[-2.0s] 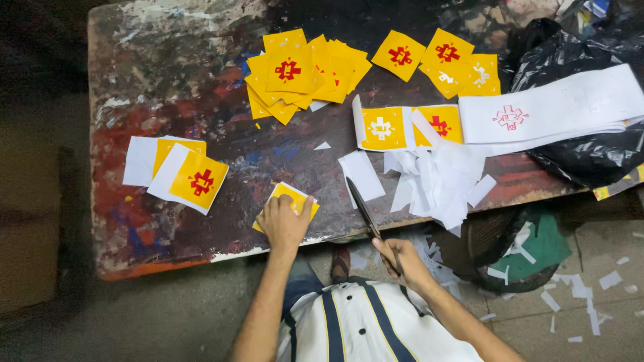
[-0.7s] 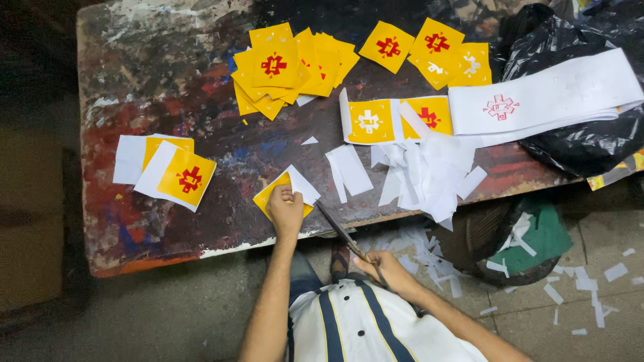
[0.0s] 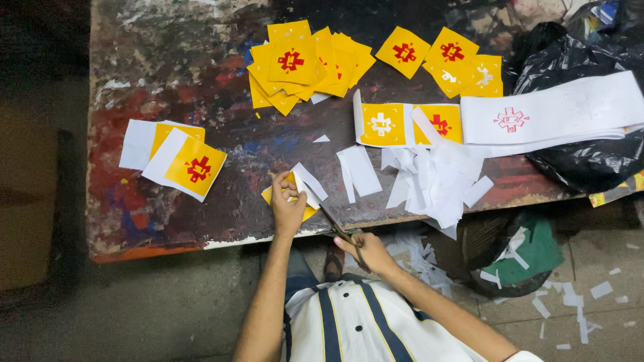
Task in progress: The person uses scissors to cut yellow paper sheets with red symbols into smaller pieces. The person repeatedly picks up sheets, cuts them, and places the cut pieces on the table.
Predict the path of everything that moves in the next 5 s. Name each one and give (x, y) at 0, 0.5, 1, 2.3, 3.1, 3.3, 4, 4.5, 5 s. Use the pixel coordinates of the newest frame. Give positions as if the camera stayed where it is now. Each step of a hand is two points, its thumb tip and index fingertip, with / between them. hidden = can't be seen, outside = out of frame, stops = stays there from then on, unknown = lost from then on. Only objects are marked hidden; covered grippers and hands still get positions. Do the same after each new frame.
large metal scissors: (343, 235) (342, 234) (332, 222) (388, 220) (376, 234) (374, 235) (354, 241) (345, 237) (343, 233)
white rectangular paper offcut: (359, 172) (359, 172) (359, 172) (381, 167) stops
left hand: (304, 194)/(288, 173) (304, 196)/(287, 172) (304, 194)/(286, 171) (324, 195)/(309, 195) (316, 186)/(310, 181) (318, 185)/(308, 183) (309, 190)/(298, 171) stops
right hand: (337, 240)/(358, 257) (338, 241)/(357, 258) (327, 224)/(345, 244) (387, 228)/(395, 250) (376, 244)/(389, 263) (374, 246)/(387, 265) (357, 259)/(375, 275) (336, 243)/(353, 260) (336, 240)/(351, 257)

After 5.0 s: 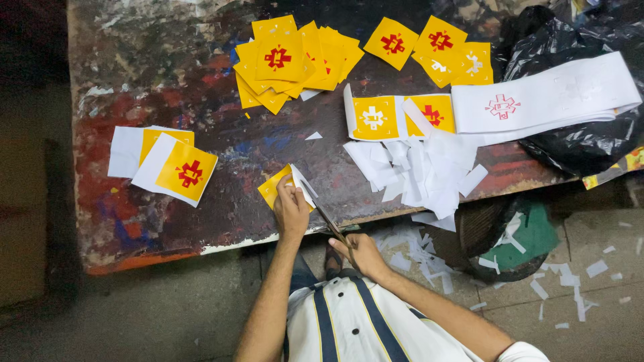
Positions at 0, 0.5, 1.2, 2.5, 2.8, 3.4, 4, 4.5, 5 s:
large metal scissors: (338, 233) (330, 224) (325, 217) (389, 218) (394, 220) (389, 219) (388, 225) (383, 226) (364, 232)
yellow square with white symbol: (286, 191) (285, 193) (286, 192) (264, 182) (237, 60) (283, 67) stops
yellow square with red symbol: (184, 172) (184, 172) (184, 172) (184, 172) (184, 172) (188, 174) (255, 187) (307, 185) (298, 189)
left hand: (298, 189)/(290, 175) (299, 189)/(288, 175) (299, 190)/(290, 177) (257, 187)/(250, 182) (229, 85)/(222, 73) (206, 169)/(171, 151) (244, 173)/(251, 172) (331, 182)/(320, 179) (313, 190)/(299, 167)
right hand: (332, 241)/(347, 257) (323, 230)/(342, 246) (319, 223)/(338, 242) (387, 227)/(400, 246) (394, 230)/(406, 248) (390, 234)/(404, 249) (386, 238)/(403, 253) (384, 237)/(395, 255) (363, 241)/(379, 257)

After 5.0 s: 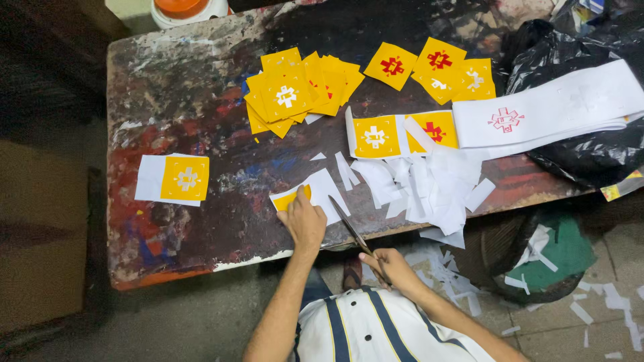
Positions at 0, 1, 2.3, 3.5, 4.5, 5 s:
yellow square with red symbol: (301, 205) (300, 207) (316, 208) (315, 209) (302, 215) (304, 213)
left hand: (315, 206)/(300, 185) (318, 215)/(310, 210) (321, 203)/(315, 199) (320, 204)/(315, 200) (317, 215)/(315, 207) (326, 204)/(313, 190)
right hand: (363, 254)/(379, 271) (361, 254)/(379, 268) (357, 251)/(371, 269) (351, 253)/(366, 273) (358, 247)/(375, 266) (368, 253)/(382, 276)

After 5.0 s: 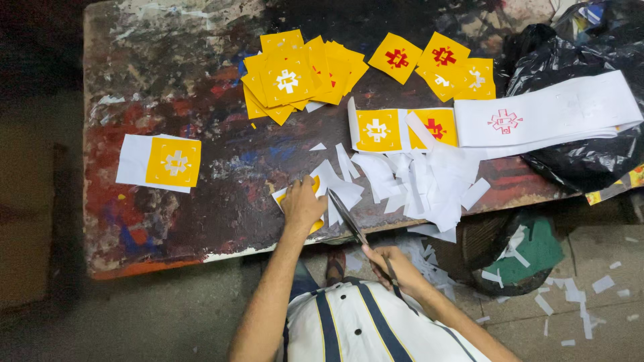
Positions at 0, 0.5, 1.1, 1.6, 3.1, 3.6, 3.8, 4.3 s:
large metal scissors: (361, 239) (364, 241) (362, 242) (361, 242) (342, 238) (342, 238) (344, 239) (345, 244)
yellow square with red symbol: (301, 205) (302, 205) (299, 208) (300, 209) (301, 209) (300, 210) (297, 209) (291, 215)
left hand: (323, 197)/(310, 181) (325, 192)/(318, 189) (315, 197)/(317, 178) (315, 201)/(313, 193) (315, 201)/(313, 193) (314, 201)/(312, 193) (311, 205)/(311, 193) (304, 203)/(298, 203)
right hand: (366, 248)/(379, 271) (368, 253)/(380, 274) (367, 253)/(381, 274) (363, 253)/(380, 273) (340, 248)/(356, 267) (339, 248)/(354, 267) (345, 249)/(358, 268) (348, 253)/(368, 273)

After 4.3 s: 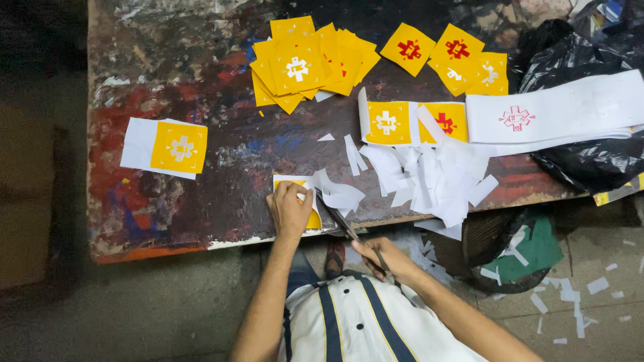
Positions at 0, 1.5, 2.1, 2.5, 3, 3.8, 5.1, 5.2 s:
large metal scissors: (352, 234) (342, 240) (343, 237) (344, 236) (421, 236) (352, 239) (329, 237) (325, 235)
yellow square with red symbol: (298, 203) (294, 203) (295, 204) (294, 203) (286, 200) (284, 206) (282, 201) (281, 201)
large angular white paper offcut: (339, 193) (330, 209) (329, 208) (327, 201) (346, 181) stops
left hand: (311, 192)/(305, 192) (303, 198)/(296, 189) (300, 202)/(298, 189) (305, 200)/(295, 184) (303, 211)/(307, 203) (301, 200)/(295, 197) (293, 194)/(288, 189) (293, 194)/(288, 189)
right hand: (354, 243)/(374, 264) (336, 244)/(355, 260) (329, 232)/(350, 249) (331, 235)/(351, 249) (428, 253)/(436, 272) (354, 248)/(372, 264) (322, 246)/(337, 262) (319, 244)/(334, 261)

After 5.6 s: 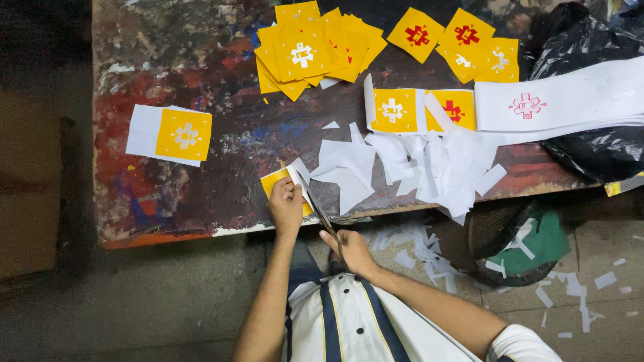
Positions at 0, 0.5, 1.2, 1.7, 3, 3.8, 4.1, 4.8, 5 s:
large metal scissors: (327, 225) (335, 227) (344, 199) (312, 156) (310, 158) (333, 177) (342, 227) (350, 231) (347, 229)
yellow square with red symbol: (287, 193) (289, 194) (276, 189) (273, 186) (275, 190) (272, 189) (279, 187) stops
left hand: (298, 186)/(293, 180) (299, 187)/(294, 177) (309, 174)/(302, 166) (308, 190)/(304, 172) (299, 186)/(306, 170) (288, 188)/(286, 181) stops
right hand: (323, 234)/(339, 251) (333, 236)/(347, 255) (341, 212)/(358, 228) (303, 180)/(324, 180) (317, 181)/(325, 179) (328, 199)/(351, 206) (349, 238)/(364, 256) (352, 243)/(375, 257) (345, 239)/(367, 252)

